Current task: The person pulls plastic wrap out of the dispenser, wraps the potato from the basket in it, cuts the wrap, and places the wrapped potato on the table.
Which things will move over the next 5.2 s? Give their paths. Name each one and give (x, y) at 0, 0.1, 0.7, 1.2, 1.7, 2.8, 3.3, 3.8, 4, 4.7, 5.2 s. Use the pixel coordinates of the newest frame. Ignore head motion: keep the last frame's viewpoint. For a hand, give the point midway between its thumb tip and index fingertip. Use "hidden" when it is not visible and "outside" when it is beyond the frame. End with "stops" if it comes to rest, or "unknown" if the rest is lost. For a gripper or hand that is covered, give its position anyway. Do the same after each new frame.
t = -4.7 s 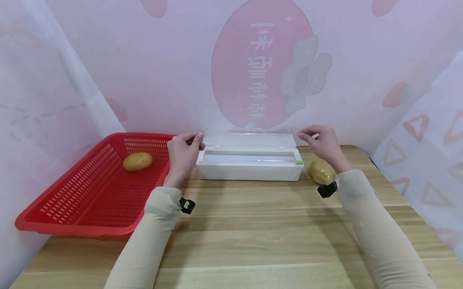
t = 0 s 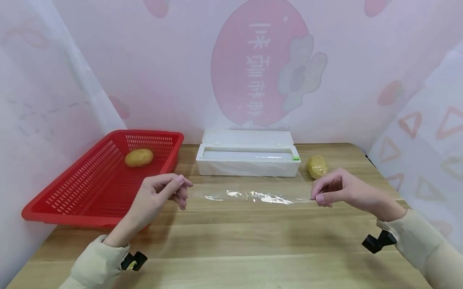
clear plastic wrap sheet: (250, 181) (250, 185) (249, 190) (250, 192) (249, 195) (249, 196) (248, 197) stops
left hand: (179, 183) (182, 187) (195, 208) (193, 216) (192, 228) (188, 233) (185, 234) stops
right hand: (307, 198) (305, 204) (294, 216) (291, 222) (289, 233) (294, 238) (296, 237) (294, 237) (294, 237) (283, 231) (281, 230)

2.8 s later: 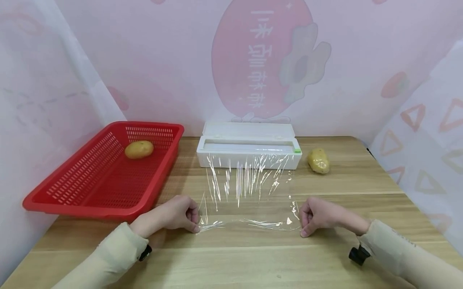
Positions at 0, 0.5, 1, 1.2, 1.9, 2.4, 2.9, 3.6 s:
left hand: (189, 225) (186, 226) (185, 227) (185, 227) (185, 226) (185, 227) (186, 226) (207, 191)
right hand: (294, 230) (296, 229) (294, 230) (294, 230) (283, 223) (281, 223) (283, 222) (285, 222)

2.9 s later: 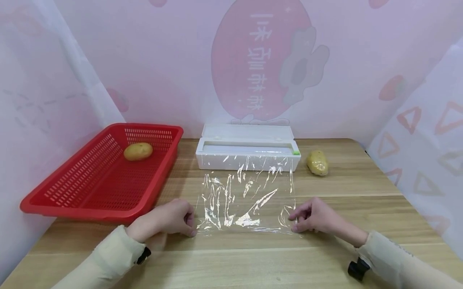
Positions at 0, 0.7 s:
left hand: (185, 228) (206, 193)

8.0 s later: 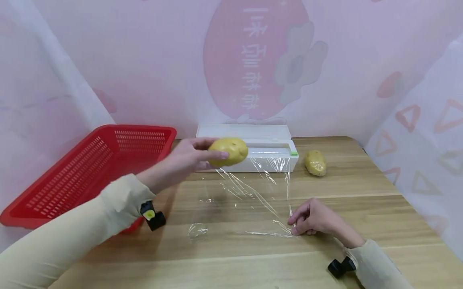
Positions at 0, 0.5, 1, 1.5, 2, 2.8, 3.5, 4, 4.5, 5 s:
yellow potato: (228, 152) (245, 200) (248, 213) stops
left hand: (218, 150) (236, 196) (239, 208) (235, 210) (206, 230) (200, 239) (194, 242) (191, 243) (191, 239) (194, 239)
right hand: (282, 227) (283, 226) (283, 226) (283, 226) (284, 218) (286, 236) (289, 237) (293, 237) (293, 234) (290, 234)

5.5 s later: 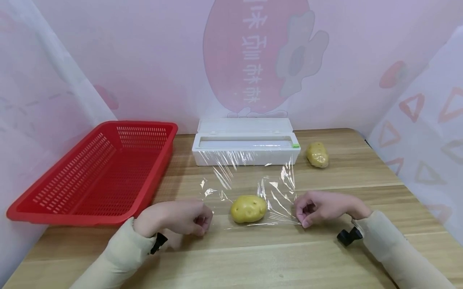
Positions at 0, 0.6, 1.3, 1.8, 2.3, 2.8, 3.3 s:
yellow potato: (249, 209) (249, 209) (249, 208) (248, 208) (249, 204) (248, 196) (248, 192)
clear plastic wrap sheet: (249, 189) (249, 185) (248, 186) (247, 185) (248, 182) (247, 178) (247, 175)
left hand: (194, 229) (194, 206) (234, 210) (240, 210) (239, 203) (237, 195) (238, 187)
right hand: (295, 224) (293, 214) (292, 212) (292, 211) (290, 205) (266, 198) (249, 200)

